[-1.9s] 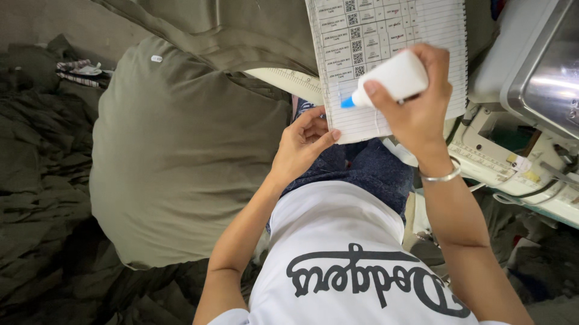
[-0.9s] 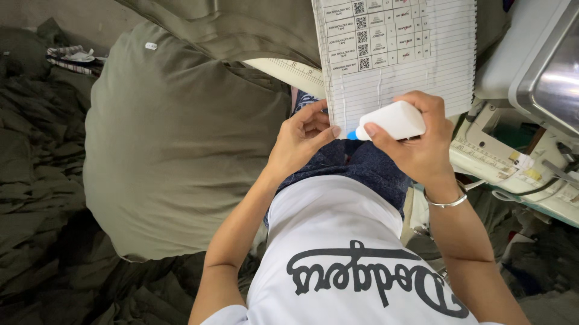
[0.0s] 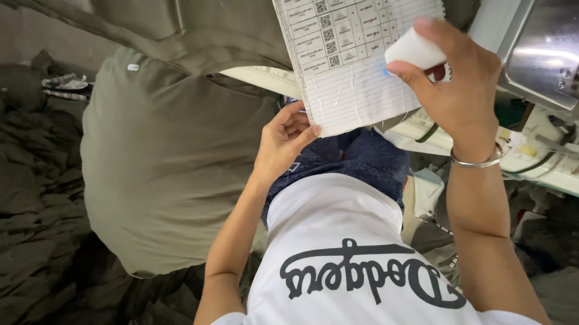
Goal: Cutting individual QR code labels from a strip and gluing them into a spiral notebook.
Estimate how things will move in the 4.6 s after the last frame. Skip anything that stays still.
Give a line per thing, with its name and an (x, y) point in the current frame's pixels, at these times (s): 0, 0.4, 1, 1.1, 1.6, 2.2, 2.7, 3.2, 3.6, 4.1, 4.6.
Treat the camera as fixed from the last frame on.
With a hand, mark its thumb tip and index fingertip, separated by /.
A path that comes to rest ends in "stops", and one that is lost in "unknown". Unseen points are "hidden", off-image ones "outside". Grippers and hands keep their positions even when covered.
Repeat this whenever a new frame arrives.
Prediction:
white glue bottle with blue tip: (413, 51) (442, 119) (403, 139) (441, 138) (444, 117) (372, 116) (412, 96) (458, 95) (478, 81) (431, 83) (477, 68)
left hand: (317, 129)/(311, 104) (389, 121)/(391, 100) (321, 118)/(320, 111) (343, 127)/(346, 116) (417, 127)/(416, 103) (283, 111)/(286, 91) (296, 106)/(289, 116) (422, 113)/(422, 86) (351, 76)/(342, 62) (320, 97)/(317, 97) (404, 99)/(405, 70)
right hand: (391, 67)/(418, 34) (426, 126)/(471, 129) (401, 141)/(403, 140) (427, 145)/(442, 131) (457, 126)/(459, 106) (371, 125)/(377, 121) (423, 100)/(428, 102) (481, 101)/(470, 84) (489, 77)/(523, 66) (427, 85)/(442, 68) (512, 47)/(501, 45)

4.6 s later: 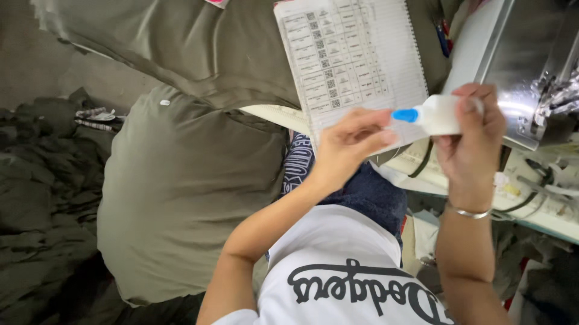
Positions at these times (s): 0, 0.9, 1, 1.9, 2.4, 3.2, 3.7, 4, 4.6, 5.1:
white glue bottle with blue tip: (441, 115) (389, 112) (384, 100) outside stops
white QR code label strip: hidden hidden hidden outside outside (402, 101) (394, 128) (415, 164) (403, 184) (400, 157)
white QR code label strip: hidden hidden hidden hidden hidden (447, 115) (399, 141) (400, 181) (394, 197) (400, 159)
left hand: (387, 136)/(387, 115) (381, 94)/(378, 88) (376, 75)/(372, 74) (263, 15)/outside outside (376, 112)/(353, 74) (383, 135)/(379, 129) (394, 150)/(399, 141) (397, 166)/(434, 131) (411, 161)/(412, 147)
right hand: (463, 100)/(458, 99) (394, 121)/(387, 92) (379, 106)/(387, 80) outside outside (398, 111)/(390, 109) (385, 133)/(394, 127) (418, 149)/(418, 143) (406, 164)/(411, 161) (427, 148)/(444, 136)

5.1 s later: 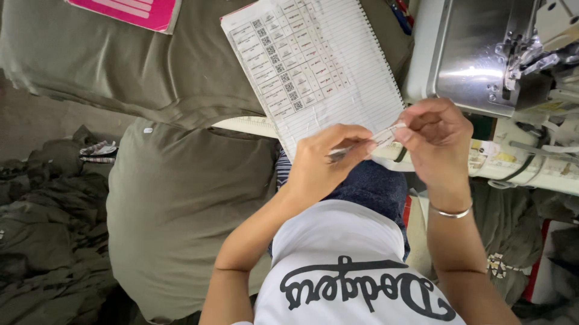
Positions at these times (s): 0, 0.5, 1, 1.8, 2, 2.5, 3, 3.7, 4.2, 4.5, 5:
white QR code label strip: (366, 144) (362, 142) (367, 144) (369, 148) (367, 147) (347, 113) (309, 103) (371, 134) (457, 135) (457, 132) (456, 129)
white QR code label strip: (366, 146) (361, 144) (367, 146) (369, 150) (367, 148) (347, 115) (307, 114) (361, 150) (456, 136) (456, 134) (455, 131)
red and blue thread snips: (401, 15) (401, 15) (401, 15) (401, 15) (401, 15) (401, 15) (434, 51) (480, 99) (466, 153) (463, 148) (460, 142)
left hand: (373, 148)/(372, 133) (373, 148)/(374, 130) (355, 153)/(359, 136) (359, 151)/(367, 142) (358, 150)/(366, 140) (337, 123)/(344, 109) (324, 83)/(326, 75) (386, 120)/(387, 112) (459, 136)/(455, 129) (458, 132)/(455, 125) (458, 130)/(456, 123)
right hand: (394, 129)/(410, 114) (386, 145)/(394, 134) (380, 142)/(385, 135) (375, 149)/(385, 139) (374, 145)/(383, 137) (387, 53)/(381, 57) (387, 12)/outside (497, 74)/(486, 79) (472, 152)/(461, 168) (467, 141)/(457, 160) (464, 136)/(451, 151)

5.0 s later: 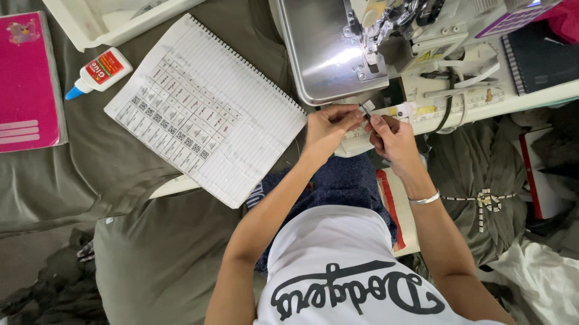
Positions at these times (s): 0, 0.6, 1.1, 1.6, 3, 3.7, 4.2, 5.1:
white QR code label strip: (362, 111) (355, 148) (242, 199) (220, 190) (205, 174) (201, 176) (209, 161) (219, 158)
white QR code label strip: (362, 113) (356, 150) (240, 219) hidden hidden hidden hidden hidden
red and blue thread snips: (371, 121) (372, 120) (290, 90) (214, 61) stops
left hand: (363, 112)/(360, 105) (354, 148)/(354, 140) (242, 187)/(231, 172) (208, 199)/(187, 178) (201, 182)/(199, 175) stops
right hand: (373, 114)/(369, 132) (367, 129)/(362, 110) (198, 60)/(207, 61) (237, 147)/(231, 155) (198, 172)/(197, 170) (195, 171)/(197, 170) (215, 153)/(211, 144) (242, 131)/(244, 127)

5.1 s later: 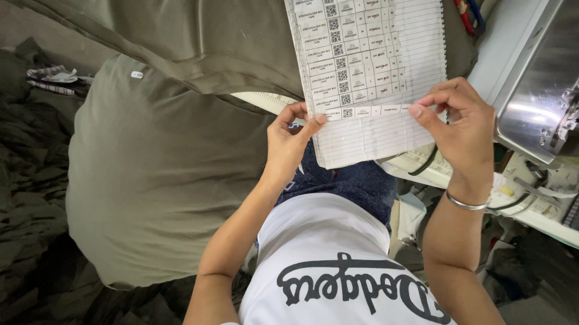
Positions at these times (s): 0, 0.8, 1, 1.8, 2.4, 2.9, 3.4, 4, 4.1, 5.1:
white QR code label strip: hidden hidden hidden hidden hidden hidden (239, 144) (283, 202) (281, 199) hidden
left hand: (322, 116)/(316, 112) (322, 116)/(315, 113) (322, 116)/(315, 112) (322, 116)/(315, 113) (321, 118)/(315, 112) (319, 118)/(314, 109) (284, 133)/(316, 114) (366, 204)/(346, 185) (363, 208)/(355, 185) (315, 111)/(292, 91)
right hand: (411, 105)/(417, 103) (405, 95)/(411, 93) (402, 95)/(411, 92) (403, 94)/(411, 91) (399, 94)/(407, 92) (401, 90)/(414, 86) (432, 86)/(423, 86) (453, 104)/(436, 97) (449, 101)/(434, 92) (408, 79)/(415, 82)

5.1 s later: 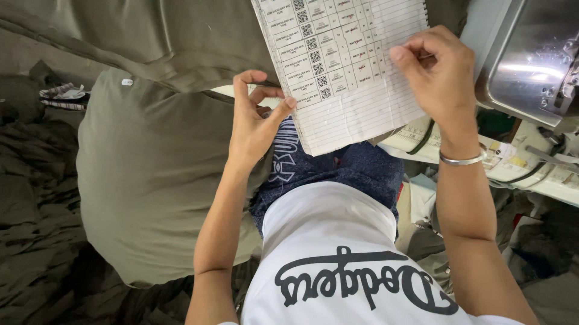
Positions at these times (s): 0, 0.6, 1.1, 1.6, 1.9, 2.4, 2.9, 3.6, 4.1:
white QR code label strip: hidden (308, 141) (328, 154) (347, 120) (334, 110) (339, 110) (339, 109) (345, 103) (346, 102)
left hand: (291, 99)/(266, 81) (291, 168)/(292, 106) (333, 172)/(324, 157) (272, 128)/(280, 137) (295, 120)/(275, 110) (306, 118)/(278, 98) (305, 117)/(279, 98) (302, 117)/(276, 103) (302, 115)/(276, 104)
right hand: (386, 53)/(395, 56) (312, 155)/(321, 126) (333, 177)/(335, 170) (336, 122)/(339, 116) (316, 109)/(320, 107) (312, 107)/(317, 108) (310, 105)/(317, 107) (372, 95)/(379, 88) (386, 88)/(391, 83)

